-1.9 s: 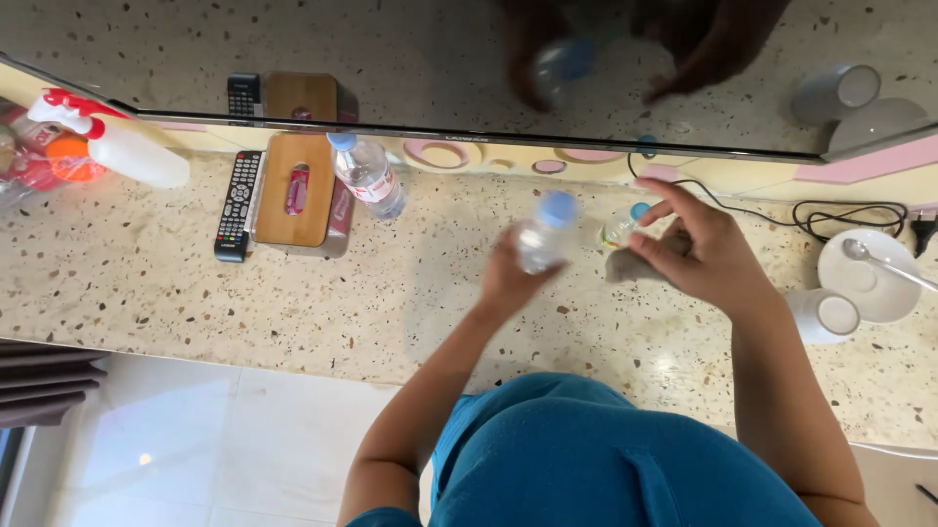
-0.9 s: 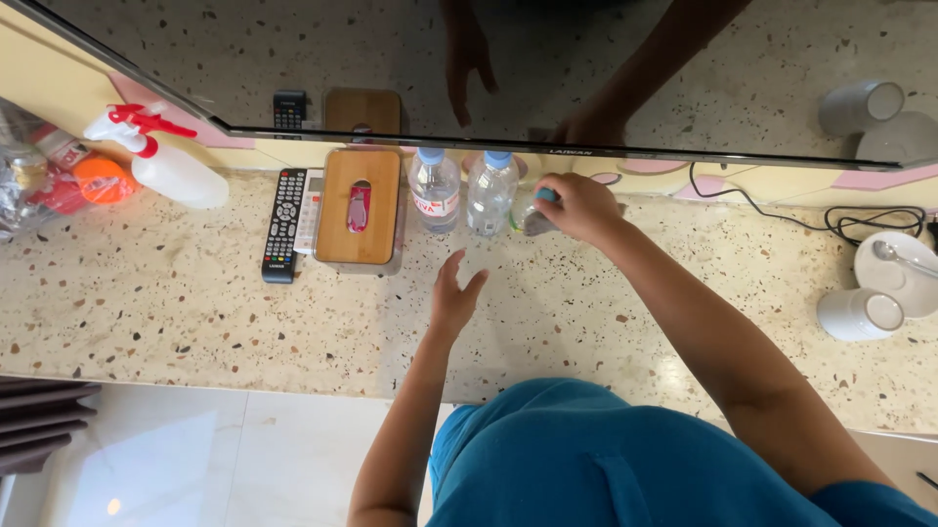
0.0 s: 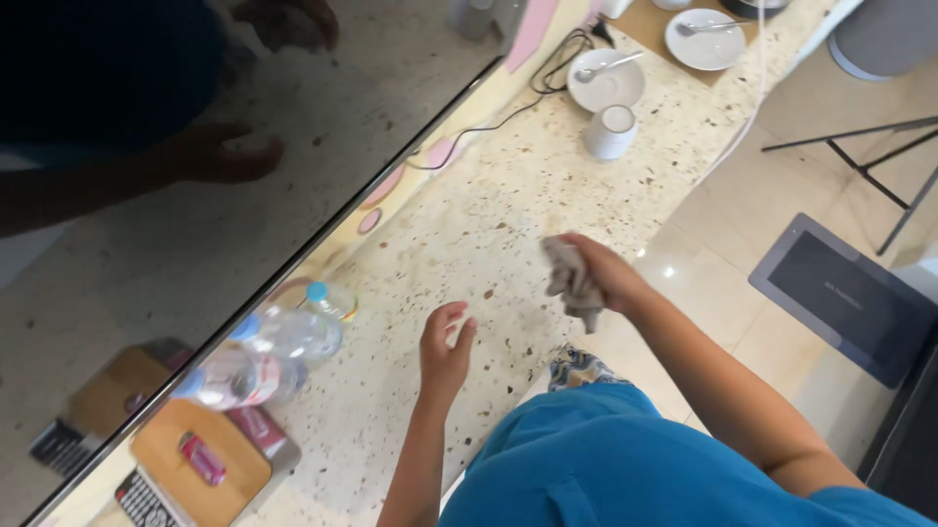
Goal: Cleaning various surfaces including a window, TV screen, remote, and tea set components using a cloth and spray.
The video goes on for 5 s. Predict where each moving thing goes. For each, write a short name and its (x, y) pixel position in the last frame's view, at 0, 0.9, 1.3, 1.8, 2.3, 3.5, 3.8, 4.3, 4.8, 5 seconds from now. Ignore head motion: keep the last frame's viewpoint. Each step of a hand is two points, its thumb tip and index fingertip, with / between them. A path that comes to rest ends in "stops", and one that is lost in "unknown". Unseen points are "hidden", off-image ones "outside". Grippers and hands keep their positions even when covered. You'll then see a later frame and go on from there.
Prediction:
grey-brown cloth: (573, 281) (877, 190) (864, 114) (815, 20) outside outside outside outside outside outside
white cup: (611, 132) (693, 113) (750, 93) (819, 38) outside outside outside outside outside outside
left hand: (468, 320)/(460, 307) (697, 136)/(666, 94) (748, 101)/(711, 87) (816, 70)/(769, 26) (899, 22)/outside outside outside outside outside outside
right hand: (572, 234)/(551, 254) (898, 160)/(866, 158) (888, 85)/(861, 80) (816, 23)/(809, 24) outside outside outside outside outside outside

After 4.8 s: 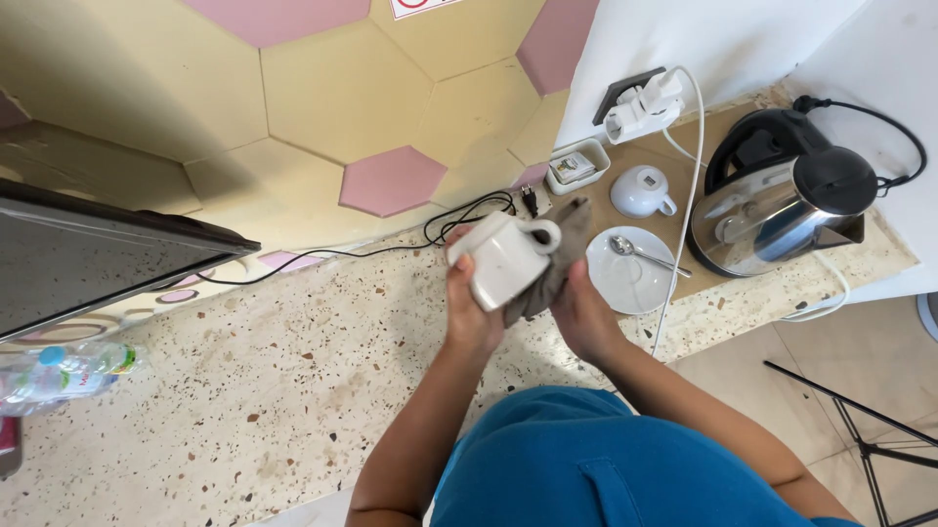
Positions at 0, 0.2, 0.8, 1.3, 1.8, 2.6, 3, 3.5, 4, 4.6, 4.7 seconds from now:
grey-brown cloth: (560, 249) (566, 221) (514, 265) (532, 266) (555, 232) (560, 277) (542, 267) (513, 274) (564, 290) (560, 258) (545, 248)
white cup: (503, 259) (539, 282) (491, 252) (482, 246) (506, 250) (506, 264) (496, 268) (482, 271) (455, 257) (484, 270) (477, 272)
left hand: (469, 262)/(475, 229) (493, 278)/(499, 236) (497, 264)/(483, 229) (438, 266)/(463, 224) (451, 265)/(488, 233) (500, 264)/(491, 225) (515, 265)/(491, 234) (503, 254)/(493, 239) (470, 255)/(448, 234) (503, 298)/(476, 250) (497, 297)/(466, 253)
right hand: (586, 254)/(544, 230) (599, 237)/(543, 235) (522, 300)/(524, 262) (543, 281)/(546, 230) (532, 269)/(548, 216) (542, 261)/(541, 225) (530, 280)/(524, 258) (527, 297)/(515, 288) (561, 261)/(531, 263) (559, 254)/(559, 227) (547, 253)/(547, 223)

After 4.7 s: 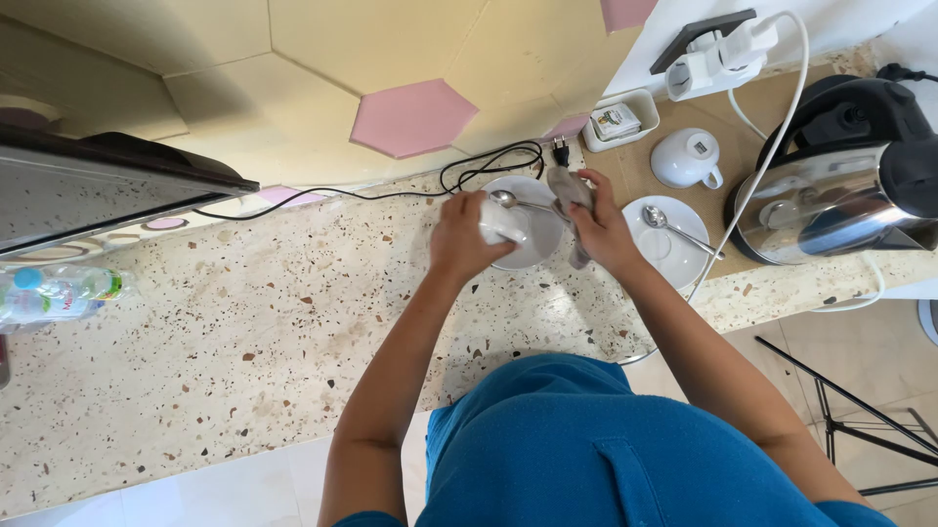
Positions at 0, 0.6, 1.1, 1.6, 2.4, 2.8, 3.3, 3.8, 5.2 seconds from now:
grey-brown cloth: (573, 202) (578, 184) (563, 215) (552, 219) (621, 171) (539, 187) (519, 197) (541, 205) (645, 134)
white cup: (498, 224) (427, 246) (427, 248) (419, 244) stops
white saucer: (531, 222) (531, 222) (531, 222) (531, 222) (555, 210) (568, 217) (560, 199) (542, 190) (555, 219)
metal teaspoon: (528, 203) (528, 203) (521, 212) (520, 216) (512, 243) (518, 244) (494, 232) (472, 215) (470, 226)
left hand: (512, 250)/(484, 197) (444, 265)/(432, 214) (443, 269)/(442, 221) (475, 268)/(455, 226) (541, 231)/(538, 215) (534, 224)/(543, 215) (522, 224)/(531, 238) (492, 186)/(508, 202) (501, 207)/(514, 201)
right hand: (575, 208)/(581, 173) (572, 194)/(576, 172) (556, 219)/(548, 196) (545, 218)/(549, 204) (609, 184)/(615, 161) (551, 211)/(572, 161) (539, 201)/(544, 182) (555, 224)/(554, 195) (647, 135)/(652, 120)

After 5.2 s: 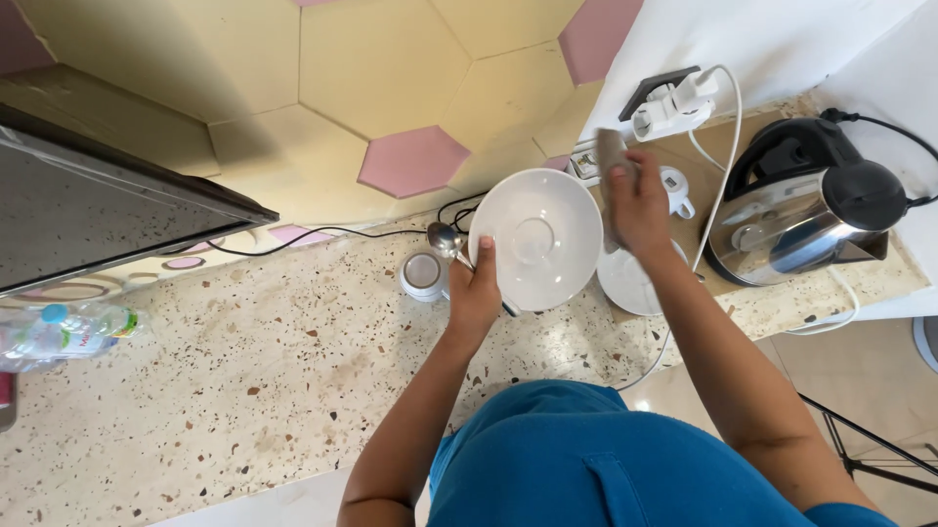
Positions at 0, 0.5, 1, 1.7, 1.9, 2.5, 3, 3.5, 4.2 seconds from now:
grey-brown cloth: (611, 173) (596, 296) (599, 299) (557, 317) (552, 317) (566, 307) (569, 301) (578, 294) (669, 284)
white cup: (424, 275) (424, 275) (424, 275) (424, 275) (424, 275) (403, 265) (485, 262) (510, 261) (521, 261)
white saucer: (535, 240) (535, 244) (540, 247) (518, 271) (513, 275) (513, 274) (510, 281) stops
metal teaspoon: (463, 258) (475, 236) (499, 248) (483, 268) (482, 270) (466, 277) stops
left hand: (490, 238)/(502, 235) (511, 245)/(484, 211) (480, 217)/(443, 187) (461, 304)/(459, 297) (457, 303)/(462, 303) (416, 302)/(427, 306) (476, 301)/(487, 307) (493, 295)/(502, 302) (497, 291)/(502, 295)
right hand: (613, 173)/(616, 161) (573, 247)/(563, 230) (579, 243)/(569, 247) (550, 261)/(549, 274) (543, 263)/(547, 273) (542, 270)/(558, 275) (551, 284)/(566, 276) (565, 278)/(574, 277) (660, 269)/(661, 259)

